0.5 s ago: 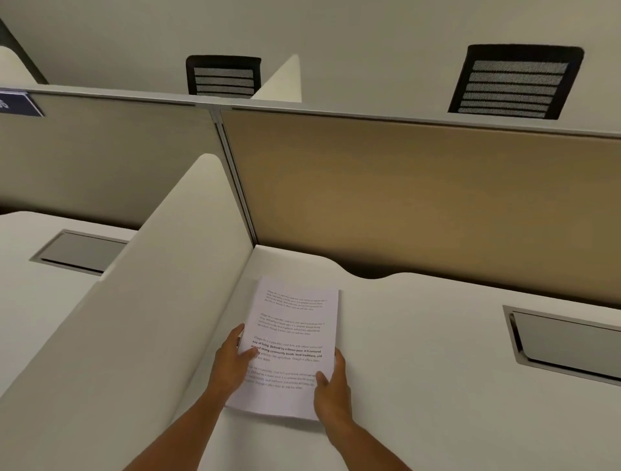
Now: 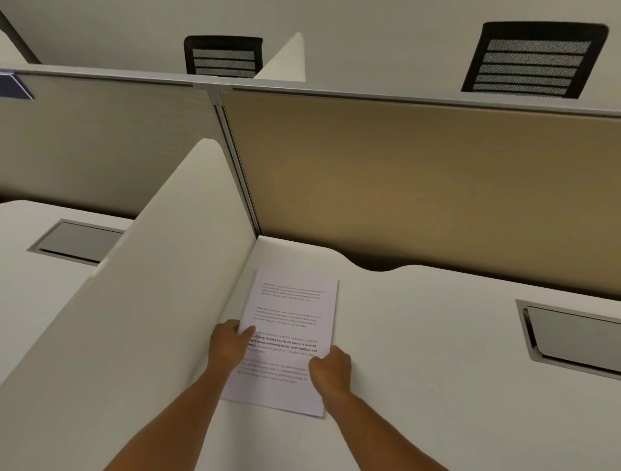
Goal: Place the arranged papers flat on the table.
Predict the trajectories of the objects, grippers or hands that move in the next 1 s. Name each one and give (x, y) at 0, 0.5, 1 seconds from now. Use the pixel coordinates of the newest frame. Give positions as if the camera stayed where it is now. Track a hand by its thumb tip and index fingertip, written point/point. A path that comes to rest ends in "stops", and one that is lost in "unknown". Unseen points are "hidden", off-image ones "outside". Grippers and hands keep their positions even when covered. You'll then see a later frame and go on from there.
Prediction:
right hand: (315, 363)/(317, 355) (311, 359)/(313, 356) (315, 362)/(335, 346)

